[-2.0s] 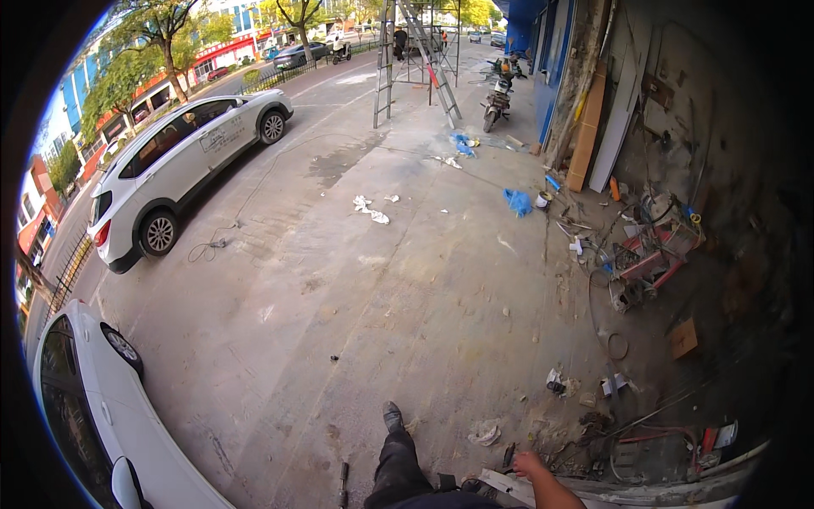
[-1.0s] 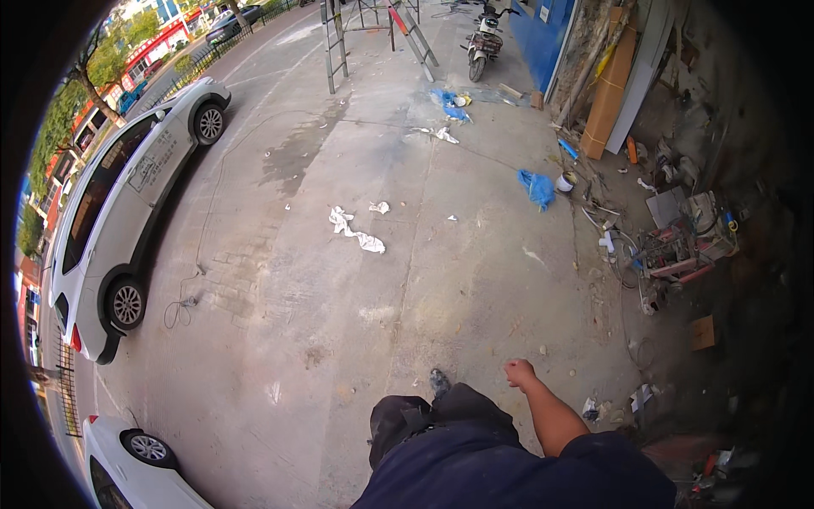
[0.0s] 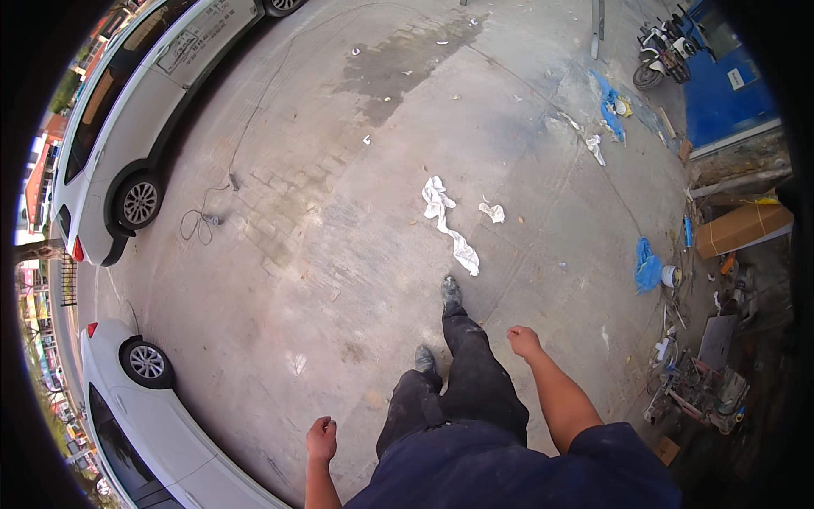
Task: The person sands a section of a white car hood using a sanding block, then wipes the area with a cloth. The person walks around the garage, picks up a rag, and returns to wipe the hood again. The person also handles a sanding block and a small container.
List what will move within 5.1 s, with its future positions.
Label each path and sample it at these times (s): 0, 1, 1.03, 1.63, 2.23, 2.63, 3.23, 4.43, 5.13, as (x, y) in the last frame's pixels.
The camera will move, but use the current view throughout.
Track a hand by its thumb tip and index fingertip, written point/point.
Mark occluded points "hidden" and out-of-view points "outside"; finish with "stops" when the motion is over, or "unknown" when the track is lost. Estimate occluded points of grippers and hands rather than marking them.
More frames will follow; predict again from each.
white cloth rag: (459, 247) (438, 224) (437, 221) (438, 288) (462, 386) (450, 484) outside outside outside
left hand: (333, 422)/(329, 419) (345, 422)/(341, 423) (342, 408)/(341, 410) (432, 309)/(429, 262) (454, 400)/(473, 381) (440, 466)/(442, 461) outside outside outside
right hand: (506, 332)/(506, 332) (449, 246)/(449, 246) (448, 246)/(448, 246) (460, 290)/(460, 268) (471, 395)/(478, 388) (475, 491)/(483, 482) outside outside outside

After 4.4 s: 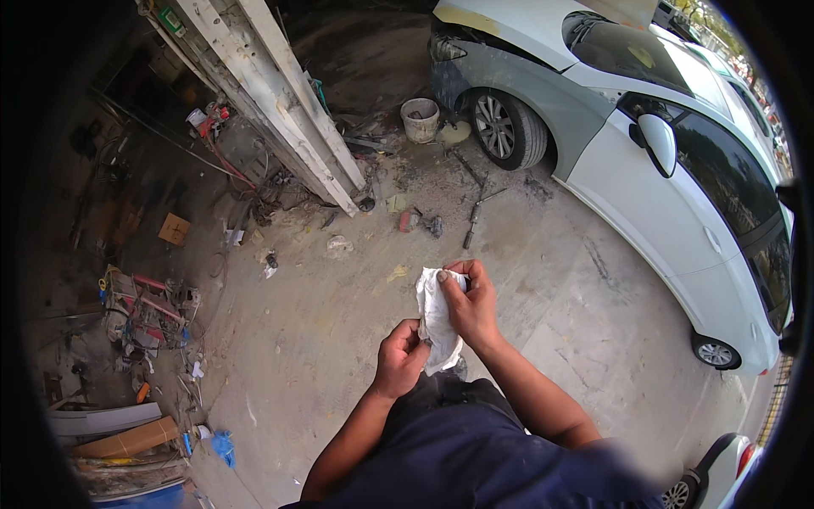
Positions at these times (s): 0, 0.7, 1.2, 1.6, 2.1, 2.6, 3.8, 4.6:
white cloth rag: (436, 318) (470, 147) (490, 99) (484, 75) (519, 33) (495, 40) (448, 28) (462, 20)
left hand: (428, 342)/(431, 326) (460, 139)/(468, 125) (482, 112)/(466, 88) (473, 70)/(464, 69) (448, 60)/(446, 62) (384, 128)/(385, 132) (427, 163)/(425, 174) (416, 150)/(414, 160)
right hand: (441, 275)/(449, 272) (476, 168)/(483, 131) (493, 95)/(487, 100) (487, 75)/(482, 79) (521, 41)/(524, 29) (502, 54)/(488, 39) (457, 35)/(443, 30) (465, 30)/(455, 23)

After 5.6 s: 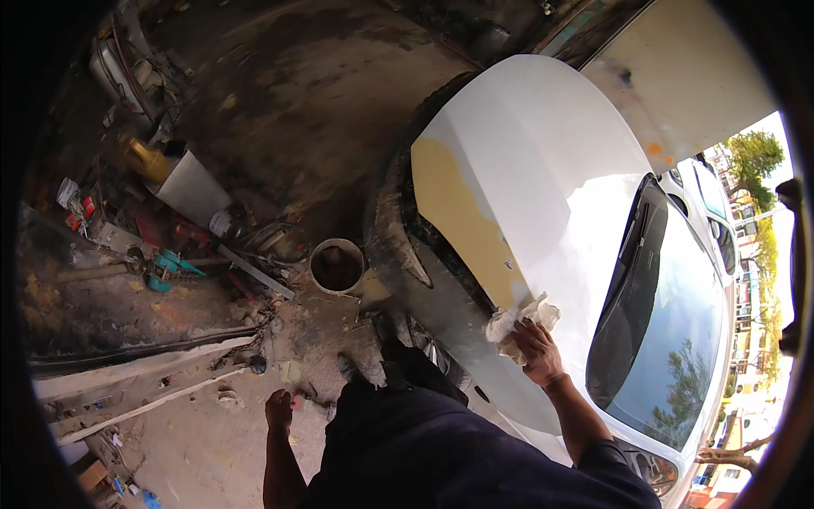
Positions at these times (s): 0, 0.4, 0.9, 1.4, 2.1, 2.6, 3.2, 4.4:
white cloth rag: (519, 324) (522, 282) (483, 225) (430, 142) (501, 275) (430, 156) (501, 286) (291, 413)
left hand: (287, 393)/(286, 390) (303, 398)/(304, 397) (303, 422)/(305, 421) (322, 434)/(316, 430) (307, 420)/(305, 416) (310, 414)/(306, 410) (318, 413)/(312, 411) (313, 478)/(304, 477)
right hand: (523, 352)/(512, 332) (534, 309)/(535, 281) (477, 245)/(471, 219) (415, 157)/(413, 139) (498, 299)/(490, 272) (411, 177)/(405, 156) (509, 280)/(504, 253) (280, 408)/(281, 406)

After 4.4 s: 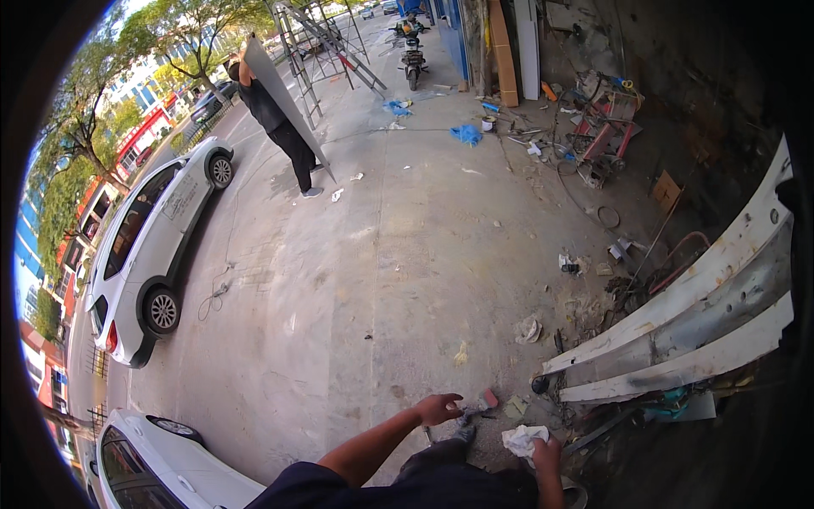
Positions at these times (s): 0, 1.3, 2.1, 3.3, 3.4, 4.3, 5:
white cloth rag: (523, 440) (447, 475) (444, 474) (468, 429) (463, 426) (428, 298) (446, 228)
yellow-stained putty scraper: (516, 406) (514, 404) (505, 420) (510, 380) (502, 377) (452, 287) (440, 197)
gray-green putty scraper: (513, 411) (513, 411) (503, 422) (491, 380) (480, 380) (421, 291) (439, 189)
left hand: (461, 415)/(461, 397) (453, 454)/(452, 439) (448, 454)/(448, 440) (466, 414)/(470, 399) (464, 392)/(472, 378) (422, 308)/(423, 299) (429, 197)/(432, 208)
right hand: (535, 438)/(532, 435) (514, 418)/(524, 399) (510, 426)/(511, 419) (508, 384)/(503, 376) (499, 381)/(494, 372) (444, 286)/(444, 282) (435, 202)/(436, 201)

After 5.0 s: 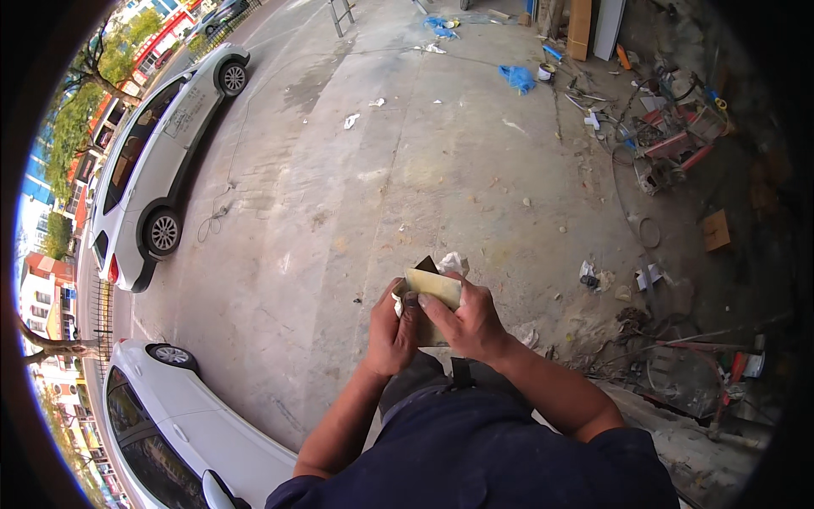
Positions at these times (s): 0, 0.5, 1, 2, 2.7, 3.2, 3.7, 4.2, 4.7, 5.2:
white cloth rag: (450, 266) (404, 252) (377, 160) (351, 179) stops
yellow-stained putty scraper: (434, 291) (433, 213) (393, 175) (371, 111) (331, 116) (318, 109) (334, 108) (358, 80) (361, 94) (347, 90)
gray-green putty scraper: (425, 318) (390, 230) (345, 164) (342, 126) (319, 97) (309, 96) (302, 91) (316, 95) (309, 88) (318, 83)
left hand: (415, 294)/(420, 300) (391, 231)/(402, 226) (327, 173)/(330, 158) (340, 127)/(355, 120) (323, 100)/(346, 90) (312, 105)/(336, 90) (299, 89)/(325, 82) (308, 96)/(324, 98) (300, 90)/(318, 90) (318, 99)/(324, 86)
right hand: (425, 296)/(432, 279) (421, 209)/(427, 203) (382, 171)/(386, 166) (362, 106)/(371, 107) (324, 117)/(330, 112) (315, 104)/(320, 101) (329, 102)/(333, 105) (364, 74)/(361, 79) (373, 82)/(367, 87) (336, 101)/(335, 101)

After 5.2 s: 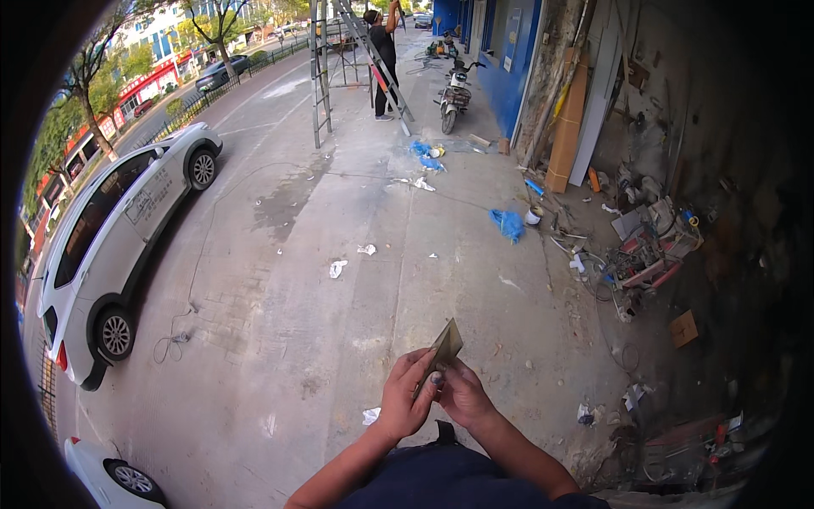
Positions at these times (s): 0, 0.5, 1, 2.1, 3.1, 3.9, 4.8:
yellow-stained putty scraper: (452, 344) (469, 348) (446, 363) (424, 368) (444, 349) (413, 381) (428, 388)
gray-green putty scraper: (438, 352) (416, 343) (411, 366) (396, 384) (412, 370) (392, 380) (424, 349)
left hand: (438, 377)/(435, 349) (403, 360)/(395, 331) (407, 381)/(422, 345) (428, 409)/(427, 344) (434, 390)/(429, 334) (428, 397)/(437, 368) (388, 357)/(418, 351)
right hand: (443, 363)/(430, 352) (470, 342)/(467, 332) (443, 354)/(453, 353) (424, 364)/(444, 353) (426, 364)/(437, 347) (413, 377)/(420, 361) (426, 385)/(433, 366)

